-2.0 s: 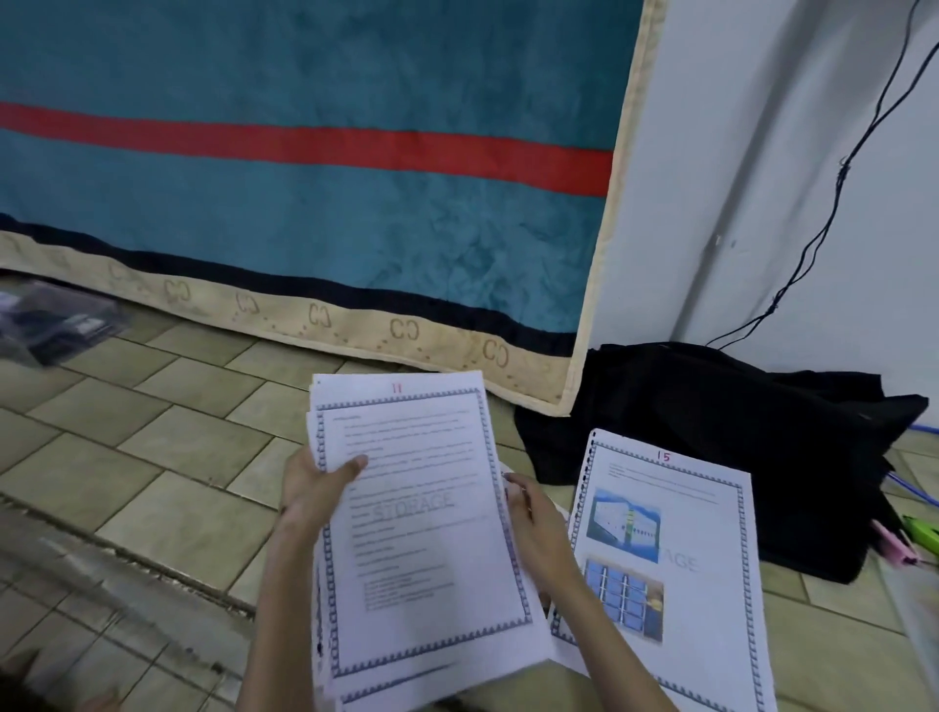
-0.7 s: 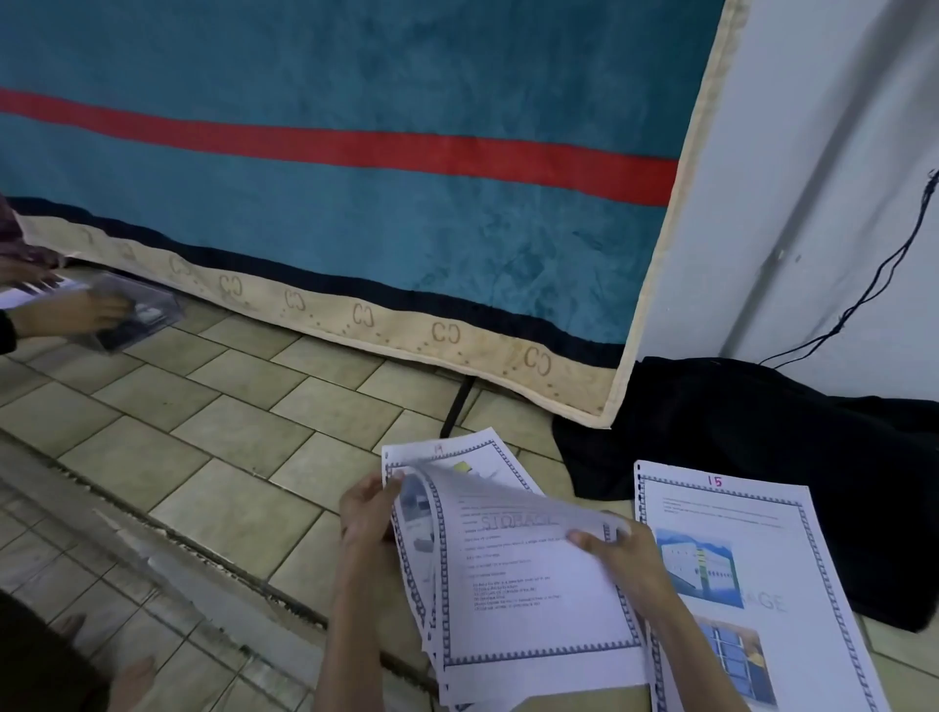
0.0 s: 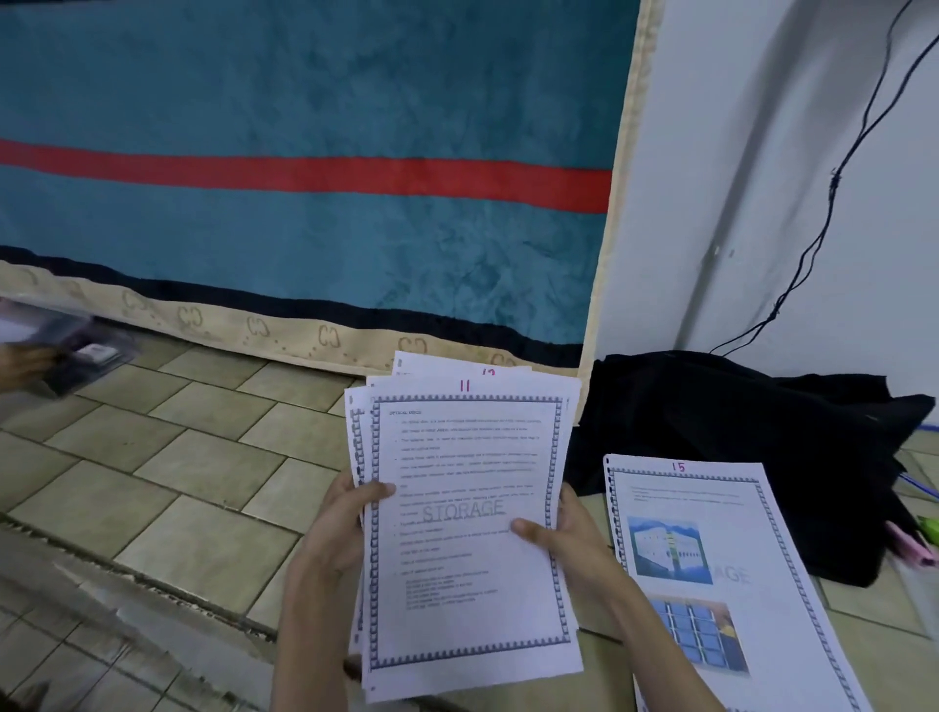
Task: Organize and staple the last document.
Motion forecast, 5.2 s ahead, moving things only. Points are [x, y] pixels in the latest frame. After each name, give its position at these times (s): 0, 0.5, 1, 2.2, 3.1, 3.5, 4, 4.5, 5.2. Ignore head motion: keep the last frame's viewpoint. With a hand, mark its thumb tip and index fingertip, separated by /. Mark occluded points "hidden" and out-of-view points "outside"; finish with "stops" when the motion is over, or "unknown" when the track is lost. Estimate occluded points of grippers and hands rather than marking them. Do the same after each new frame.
printed paper stack numbered 11: [467, 529] [699, 533] [708, 579] [700, 474] [681, 474] [695, 489] [766, 558] [810, 600] [811, 621]
illustrated paper stack numbered 15: [712, 580] outside outside hidden hidden hidden hidden hidden hidden
left hand: [410, 493]/[405, 463] [619, 505]/[623, 477] [645, 525]/[610, 506] [655, 456]/[641, 437] [638, 479]/[626, 469] [652, 465]/[640, 461] [673, 380]/[684, 381] [705, 398]/[720, 426] [757, 470]/[768, 484]
right hand: [510, 525]/[524, 485] [754, 518]/[758, 488] [768, 591]/[780, 562] [758, 492]/[769, 464] [721, 508]/[734, 486] [739, 502]/[744, 479] [853, 573]/[786, 538] [883, 568]/[846, 538] [873, 586]/[863, 578]

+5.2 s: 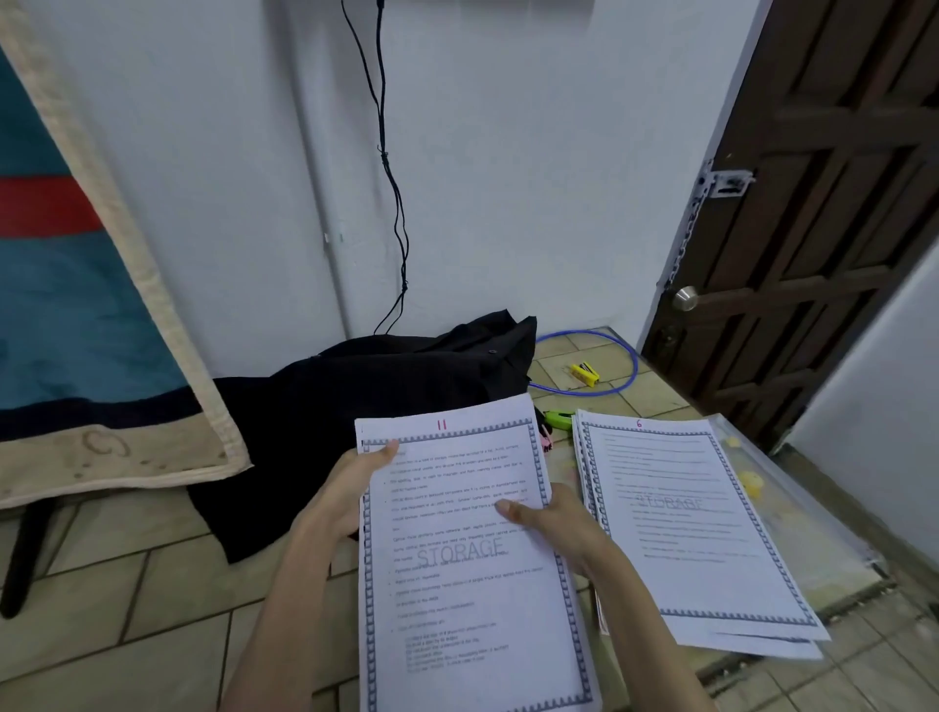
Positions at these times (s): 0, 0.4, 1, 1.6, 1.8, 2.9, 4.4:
printed paper stack numbered 11: [467, 558] [465, 552] [456, 555] [466, 563] [465, 572] [468, 584] [476, 583]
small pink stapler: [546, 439] [546, 439] [537, 439] [494, 367] [477, 374] [427, 410] [482, 394]
left hand: [400, 445]/[416, 451] [412, 441]/[419, 446] [408, 451]/[416, 455] [427, 456]/[438, 459] [436, 460]/[449, 465] [448, 458]/[456, 471] [444, 467]/[455, 471]
right hand: [495, 505]/[497, 495] [491, 497]/[491, 495] [530, 440]/[538, 446] [492, 363]/[501, 364] [468, 353]/[475, 363] [442, 353]/[420, 422] [494, 364]/[481, 386]

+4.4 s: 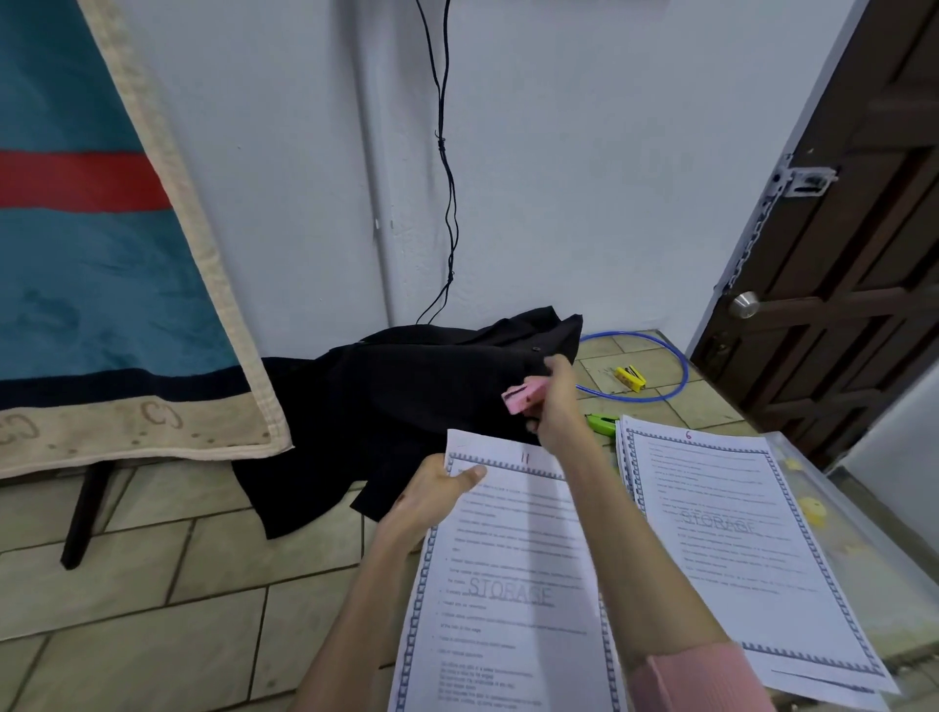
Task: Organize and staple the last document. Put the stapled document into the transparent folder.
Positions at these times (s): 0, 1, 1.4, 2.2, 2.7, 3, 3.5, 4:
printed paper stack numbered 11: [511, 587] [516, 523] [728, 492] [773, 523] [507, 479] [416, 534] [399, 599] [405, 620]
printed paper stack numbered 6: [729, 531] [729, 531] [729, 531] [775, 682] hidden hidden hidden hidden
small pink stapler: [527, 393] hidden hidden [583, 449] stops
left hand: [483, 466]/[495, 470] [443, 410]/[454, 413] [626, 488]/[628, 468] [691, 500]/[685, 469] [435, 447]/[427, 428] [394, 503]/[370, 489] [384, 545]/[363, 523] [372, 578]/[345, 535]
right hand: [541, 363]/[526, 386] [580, 433]/[547, 449] [764, 493]/[758, 479] [760, 506]/[780, 517] [542, 456]/[543, 429] [470, 533]/[482, 491] [463, 530]/[493, 482] [462, 562]/[493, 541]

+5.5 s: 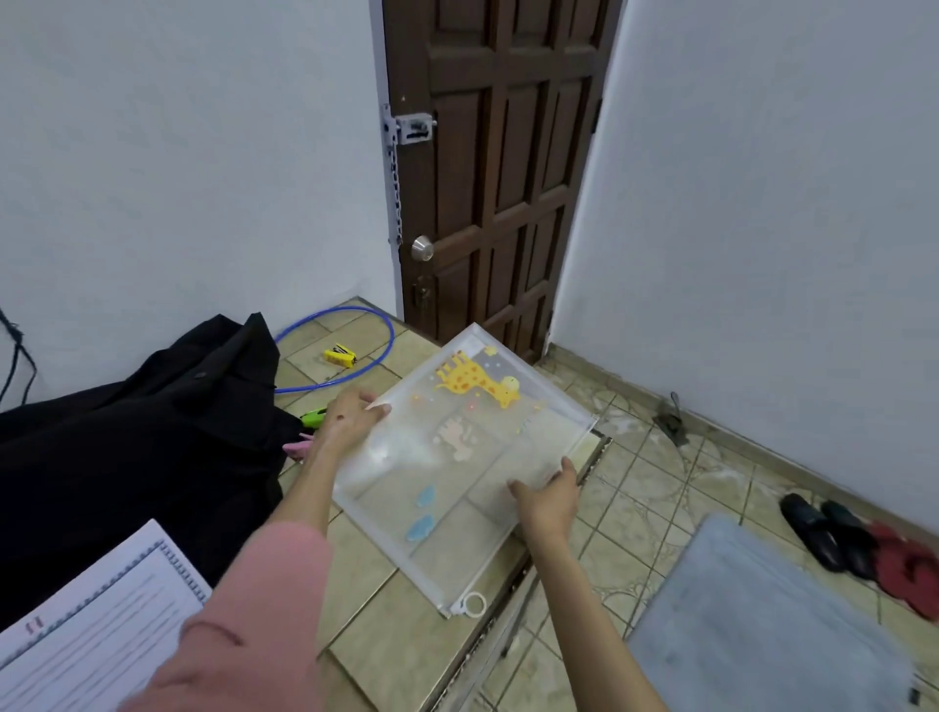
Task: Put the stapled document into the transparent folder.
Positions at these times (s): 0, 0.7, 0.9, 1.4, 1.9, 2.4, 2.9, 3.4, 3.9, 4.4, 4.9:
printed paper stack numbered 11: [88, 646] [88, 646] [88, 646] [88, 646] outside outside [235, 640] [267, 615] [248, 637] [252, 634] [255, 625]
transparent giraffe zip folder: [458, 455] [107, 652] outside outside outside outside outside outside outside outside outside
left hand: [385, 406]/[372, 399] outside outside outside outside outside outside outside outside outside outside
right hand: [505, 483]/[557, 462] [271, 502]/[276, 540] [121, 669]/outside outside/[66, 702] [157, 668]/[185, 654] [154, 693]/[148, 670] [241, 597]/[236, 585] [277, 575]/[271, 569] [271, 593]/[262, 586] [272, 588]/[263, 583] [284, 579]/[273, 574]

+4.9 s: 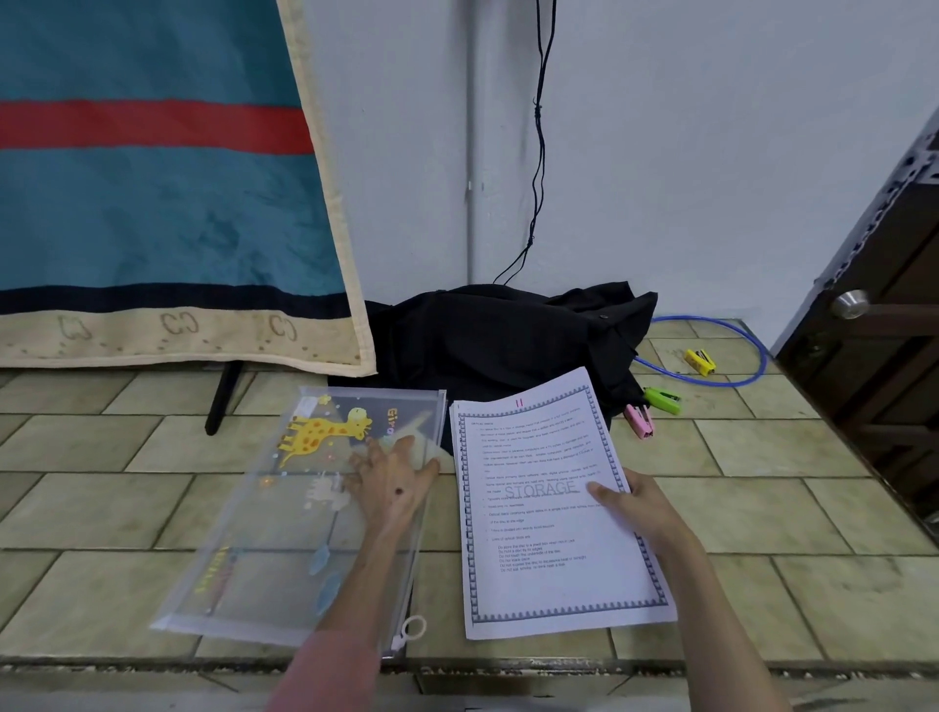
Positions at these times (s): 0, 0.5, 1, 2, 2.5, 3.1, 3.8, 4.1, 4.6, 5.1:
printed paper stack numbered 11: [546, 499] [547, 501] [546, 502] [554, 501] [549, 508] [504, 508] [495, 496] [497, 491] [495, 493] [439, 504]
transparent giraffe zip folder: [320, 509] [321, 505] [319, 504] [315, 504] [313, 508] [333, 512] [329, 507] [324, 507] [314, 511] [369, 513]
left hand: [437, 462]/[407, 440] [420, 454]/[421, 466] [451, 406]/[422, 405] [420, 399]/[433, 406] [442, 408]/[451, 408] [375, 483]/[345, 452] [413, 497]/[417, 502] [395, 514]/[405, 509] [397, 532]/[404, 506] [455, 519]/[445, 494]
right hand: [590, 485]/[582, 476] [589, 484]/[580, 476] [588, 486]/[580, 475] [600, 481]/[590, 471] [589, 467]/[580, 462] [543, 484]/[537, 477] [539, 483]/[536, 480] [542, 485]/[540, 491] [537, 490]/[538, 493] [488, 486]/[477, 493]

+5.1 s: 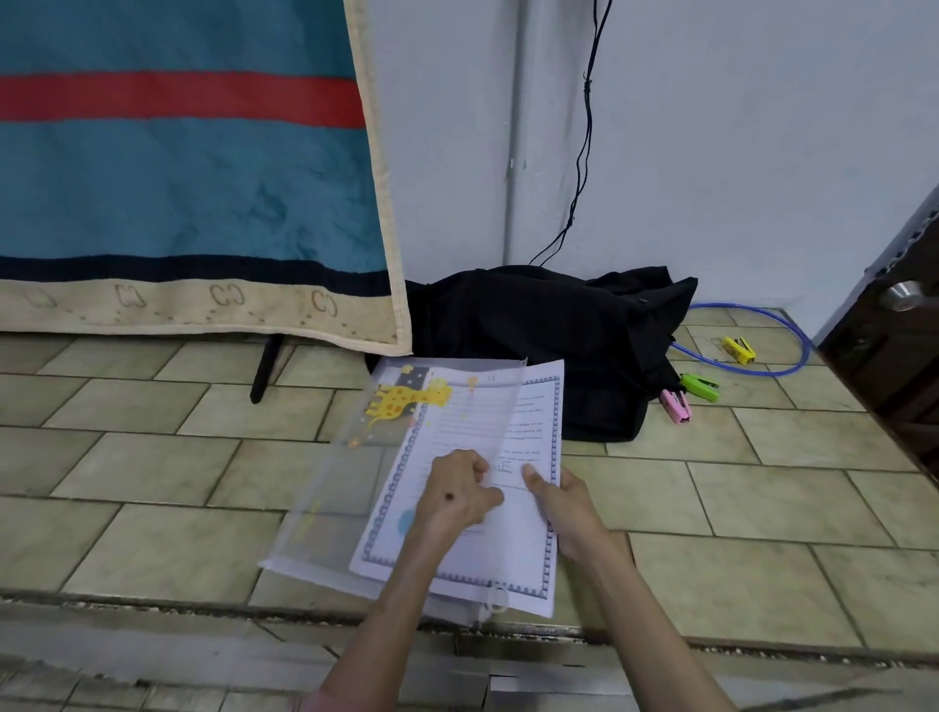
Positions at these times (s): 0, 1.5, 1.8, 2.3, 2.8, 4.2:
printed paper stack numbered 11: [477, 477] [508, 401] [492, 393] [503, 385] [492, 391] [501, 404]
transparent giraffe zip folder: [411, 482] [508, 397] [488, 390] [500, 382] [488, 386] [499, 398]
left hand: [494, 492]/[483, 468] [391, 342]/[383, 330] [372, 342]/[365, 336] [403, 268]/[368, 241] [698, 280]/[682, 283] [358, 327]/[363, 333]
right hand: [526, 462]/[514, 469] [542, 350]/[539, 335] [656, 300]/[695, 275] [645, 298]/[648, 296] [667, 305]/[651, 305] [649, 333]/[649, 320]

